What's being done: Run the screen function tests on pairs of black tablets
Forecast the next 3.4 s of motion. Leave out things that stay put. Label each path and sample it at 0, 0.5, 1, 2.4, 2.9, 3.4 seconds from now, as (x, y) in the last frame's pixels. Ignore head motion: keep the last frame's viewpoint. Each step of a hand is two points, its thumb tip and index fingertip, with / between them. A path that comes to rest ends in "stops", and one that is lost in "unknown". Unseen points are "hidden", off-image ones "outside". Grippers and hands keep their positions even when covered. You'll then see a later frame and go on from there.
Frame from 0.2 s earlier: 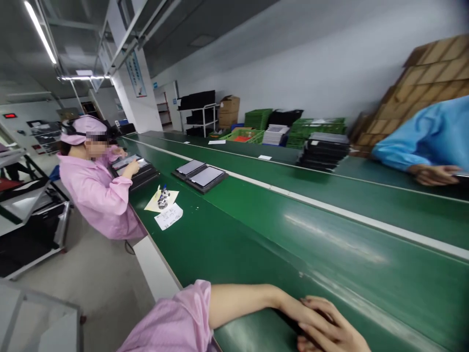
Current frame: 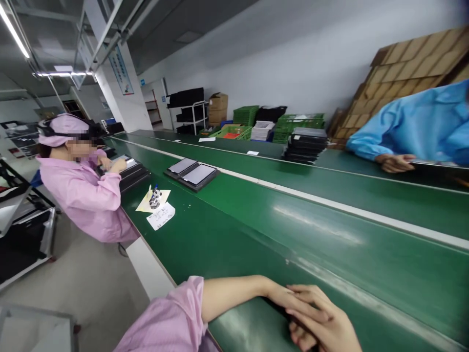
left hand: (342, 327)/(321, 351) (339, 338)/(319, 351) (332, 315)/(338, 347) (323, 304)/(321, 340) (335, 315)/(317, 337) (309, 291)/(310, 297)
right hand: (288, 304)/(291, 302) (298, 306)/(292, 309) (297, 300)/(286, 290) (302, 295)/(286, 288) (302, 296)/(294, 294) (325, 287)/(311, 289)

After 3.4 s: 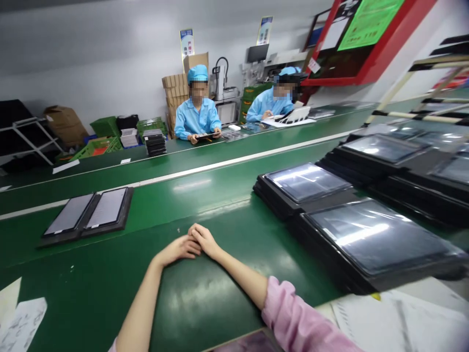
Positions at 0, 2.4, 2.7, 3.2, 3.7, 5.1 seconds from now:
black tray with two tablets: (89, 213) (138, 241) (160, 262) (185, 276) (187, 276) (187, 285)
right hand: (192, 229)/(191, 236) (185, 252)/(187, 240) (219, 278)/(217, 255) (253, 273)/(244, 257) (216, 293)/(211, 285) (255, 286)/(240, 273)

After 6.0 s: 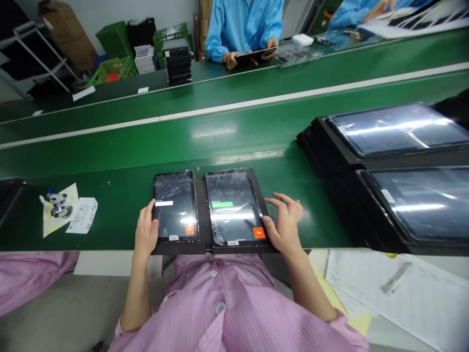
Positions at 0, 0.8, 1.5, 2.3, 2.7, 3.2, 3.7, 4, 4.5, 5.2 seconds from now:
left hand: (156, 219)/(155, 201) (191, 193)/(187, 187) (177, 182)/(178, 177) (193, 163)/(187, 170) (195, 171)/(191, 165) (200, 187)/(207, 171) (183, 173)/(185, 171) (182, 178)/(185, 169) (180, 170)/(185, 171) (182, 203)/(185, 167)
right hand: (263, 215)/(264, 199) (238, 179)/(235, 179) (242, 167)/(234, 173) (247, 165)/(244, 169) (246, 167)/(244, 173) (258, 153)/(242, 165) (240, 170)/(233, 176) (241, 172)/(237, 161) (248, 169)/(248, 155) (255, 191)/(259, 177)

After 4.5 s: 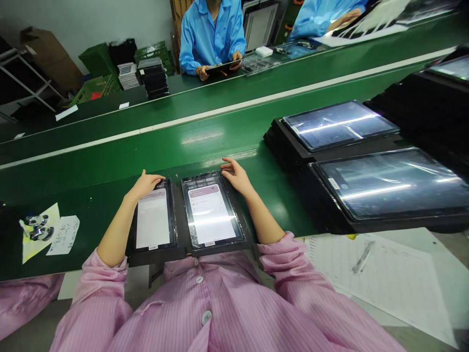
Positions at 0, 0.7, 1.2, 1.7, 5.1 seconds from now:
left hand: (159, 179)/(166, 179) (162, 210)/(164, 175) (162, 205)/(162, 172) (161, 204)/(174, 195) (123, 230)/(128, 209)
right hand: (220, 172)/(220, 158) (227, 191)/(231, 178) (226, 192)/(227, 186) (226, 192)/(227, 187) (251, 204)/(243, 188)

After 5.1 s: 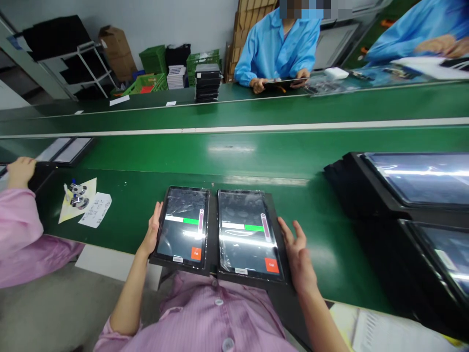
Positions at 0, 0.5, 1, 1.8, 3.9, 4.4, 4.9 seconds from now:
black tray with two tablets: (213, 232) (212, 231) (212, 232) (213, 230) (207, 215) (314, 219) outside
right hand: (306, 244)/(292, 220) (302, 244)/(292, 222) (302, 243)/(293, 222) (257, 276)/(243, 254) (259, 247)/(256, 251) unknown

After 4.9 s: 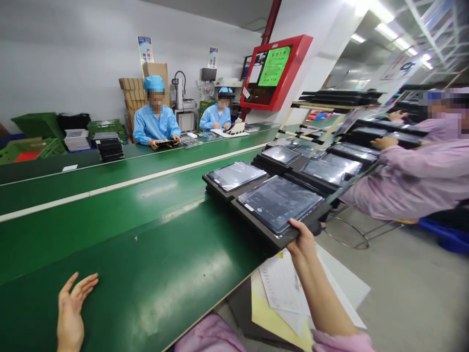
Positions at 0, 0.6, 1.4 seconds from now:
left hand: (64, 290)/(75, 275) (71, 289)/(83, 276) (88, 283)/(96, 272)
right hand: (289, 219)/(289, 214) (292, 222)/(297, 233) (169, 236)/(173, 241)

